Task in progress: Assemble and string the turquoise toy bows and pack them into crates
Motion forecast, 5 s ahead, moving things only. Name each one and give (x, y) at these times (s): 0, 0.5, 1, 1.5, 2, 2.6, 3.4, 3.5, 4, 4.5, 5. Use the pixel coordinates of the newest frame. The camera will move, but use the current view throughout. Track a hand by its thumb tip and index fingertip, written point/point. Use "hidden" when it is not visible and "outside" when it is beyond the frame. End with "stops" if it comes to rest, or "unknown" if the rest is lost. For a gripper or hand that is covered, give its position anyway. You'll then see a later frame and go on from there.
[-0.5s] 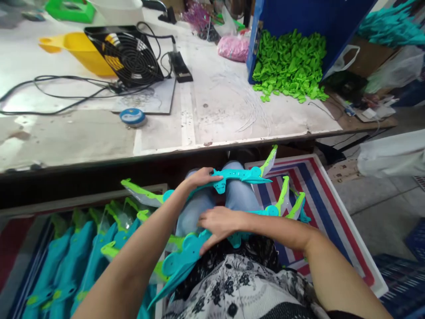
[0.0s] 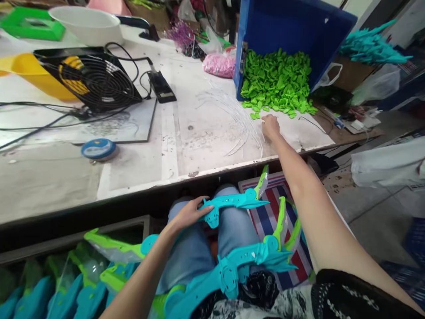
turquoise toy bow with green tips: (212, 213) (216, 211) (217, 213) (220, 210) (219, 209) (214, 227) (207, 226) (208, 225) (211, 223) (209, 223) (208, 225)
small green plastic cap: hidden (258, 123) (217, 212) (218, 215) (215, 224) (212, 235) hidden hidden hidden hidden hidden
white bowstring: hidden hidden hidden hidden hidden (260, 143) (269, 155) (268, 154) stops
left hand: (214, 206)/(211, 198) (214, 200)/(215, 200) (215, 201)/(217, 202) (219, 207)/(216, 201) (222, 209)/(217, 200) (219, 226)/(212, 211) (269, 184)/(270, 183) (270, 185)/(271, 182) (274, 185)/(275, 182) (275, 185)/(275, 184) (276, 189)/(275, 189)
right hand: (265, 123)/(261, 120) (267, 121)/(264, 122) (218, 212)/(219, 209) (216, 216)/(223, 203) (218, 214)/(218, 206) (264, 150)/(260, 149) (279, 173)/(280, 174) (278, 177)/(278, 178) (275, 180)/(273, 180) (273, 181)/(272, 181) (273, 185)/(272, 183)

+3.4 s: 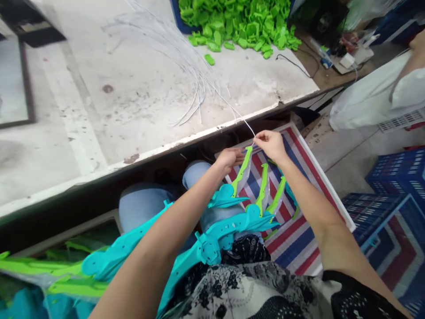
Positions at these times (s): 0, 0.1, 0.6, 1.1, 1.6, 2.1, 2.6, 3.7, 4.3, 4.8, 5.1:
turquoise toy bow with green tips: (167, 216) (169, 214) (171, 211) (170, 211) (170, 214) (179, 216) (140, 247) hidden (109, 265) (94, 282) (99, 278)
small green plastic cap: hidden hidden hidden hidden hidden (179, 218) (142, 250) hidden hidden hidden hidden
white bowstring: (238, 115) (237, 115) (233, 115) (232, 115) (236, 119) (228, 157) (149, 206) (140, 228) (127, 211) (111, 230) (97, 236)
left hand: (244, 152)/(245, 150) (245, 152)/(246, 150) (249, 152)/(251, 148) (251, 152)/(251, 151) (253, 157)/(251, 156) (172, 169)/(177, 167) (20, 268)/outside unknown
right hand: (253, 138)/(254, 139) (253, 143)/(253, 144) (251, 146)/(249, 147) (248, 147)/(247, 148) (249, 152)/(248, 150) (249, 152)/(253, 144) (211, 158)/(212, 154) (17, 247)/(51, 226) outside outside outside

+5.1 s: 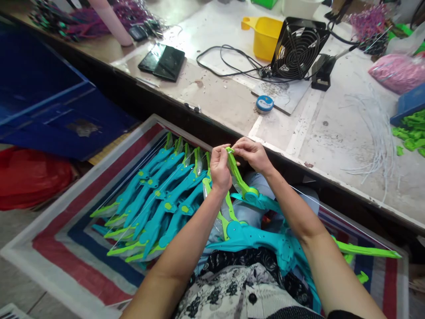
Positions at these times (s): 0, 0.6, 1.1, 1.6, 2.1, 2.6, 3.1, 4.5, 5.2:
turquoise toy bow with green tips: (289, 215) (292, 209) (296, 209) (296, 212) (298, 212) (283, 214) (297, 215) (301, 212) (300, 210)
white bowstring: (319, 203) (316, 196) (308, 192) (302, 191) (301, 190) (291, 190) (308, 190) (307, 189) (304, 188)
left hand: (225, 146)/(227, 147) (234, 151)/(234, 146) (229, 146)/(230, 151) (229, 148)/(229, 150) (229, 164)/(236, 163) (231, 151)/(233, 156) (232, 154)/(230, 155) (235, 150)/(231, 151) (236, 155)/(234, 155)
right hand: (232, 150)/(231, 152) (232, 148)/(233, 151) (233, 149)/(232, 149) (229, 152)/(228, 154) (236, 133)/(237, 137) (231, 156)/(234, 155) (233, 154)/(230, 158) (231, 149)/(227, 145) (232, 152)/(230, 157)

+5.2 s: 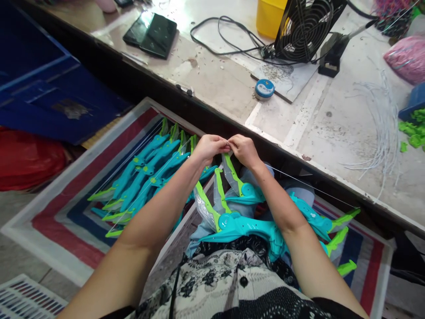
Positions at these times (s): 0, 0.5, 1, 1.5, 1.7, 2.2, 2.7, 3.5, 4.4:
turquoise toy bow with green tips: (294, 203) (293, 206) (294, 205) (304, 211) (336, 210) hidden outside (296, 197) (299, 200)
turquoise toy bow with green tips: (274, 238) (274, 238) (274, 238) (274, 238) (274, 238) (274, 248) stops
white bowstring: (299, 182) (297, 182) (299, 185) (288, 169) (311, 170) outside outside (290, 165) (288, 166)
left hand: (231, 144)/(229, 144) (232, 147)/(231, 149) (234, 147)/(233, 147) (218, 142)/(217, 138) (239, 175)/(239, 174) (238, 247)/(260, 237) (414, 224)/(377, 178) (311, 198)/(290, 190) (311, 195)/(295, 193)
right hand: (227, 141)/(225, 146) (233, 143)/(230, 148) (240, 144)/(236, 147) (282, 204)/(274, 188) (312, 196)/(309, 173) unknown

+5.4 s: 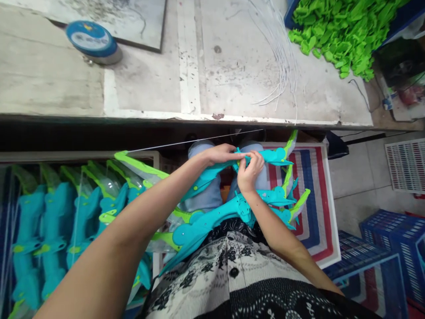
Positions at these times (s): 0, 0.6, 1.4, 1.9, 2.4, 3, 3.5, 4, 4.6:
turquoise toy bow with green tips: (240, 159) (240, 164) (226, 182) (130, 225) (74, 251) outside hidden hidden hidden
turquoise toy bow with green tips: hidden hidden hidden (217, 223) (223, 213) (232, 173) (229, 167) (231, 163) (232, 166)
white bowstring: (203, 139) (208, 139) (219, 133) (96, 215) outside hidden hidden hidden hidden
small green plastic cap: hidden (241, 169) (227, 183) (131, 226) (74, 251) outside hidden hidden hidden
handful of green plastic caps: hidden hidden hidden hidden hidden hidden (318, 51) (301, 65) (299, 75)
left hand: (247, 159)/(234, 159) (246, 164)/(236, 159) (219, 184)/(227, 158) unknown
right hand: (243, 157)/(241, 157) (235, 166)/(236, 166) (226, 184)/(227, 177) (189, 196)/(190, 188) (222, 221)/(215, 206) (210, 182)/(207, 167) (302, 62)/(306, 52) (300, 67)/(299, 61) (306, 81)/(301, 78)

